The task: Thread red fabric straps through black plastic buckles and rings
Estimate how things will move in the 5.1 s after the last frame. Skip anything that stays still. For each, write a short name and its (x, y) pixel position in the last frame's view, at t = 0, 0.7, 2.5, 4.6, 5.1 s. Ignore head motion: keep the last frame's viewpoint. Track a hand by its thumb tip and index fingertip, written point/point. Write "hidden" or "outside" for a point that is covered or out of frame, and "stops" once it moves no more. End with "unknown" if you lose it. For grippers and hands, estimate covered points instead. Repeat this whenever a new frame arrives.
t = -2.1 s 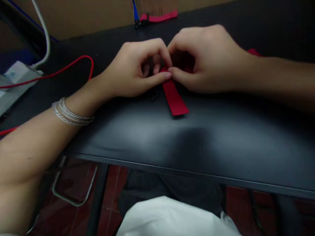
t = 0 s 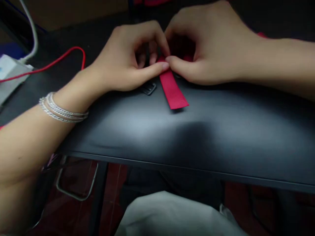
right hand: (169, 61)/(164, 52) (168, 59)/(163, 51) (171, 58)/(173, 53) unknown

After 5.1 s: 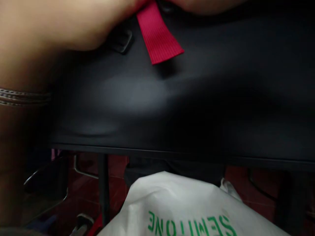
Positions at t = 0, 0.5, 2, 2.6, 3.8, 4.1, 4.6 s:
red fabric strap: hidden (150, 29) (156, 39) (154, 40) (144, 22) outside hidden

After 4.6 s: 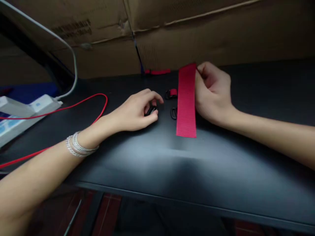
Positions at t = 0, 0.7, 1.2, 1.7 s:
red fabric strap: (187, 88) (200, 103) (195, 117) (188, 121)
left hand: (156, 112)/(162, 105) (158, 109)/(159, 111) (166, 131)/(162, 135) (161, 139)/(161, 140)
right hand: (184, 67)/(193, 84) (201, 86)/(195, 90) (212, 114)/(201, 107) (205, 114)/(202, 115)

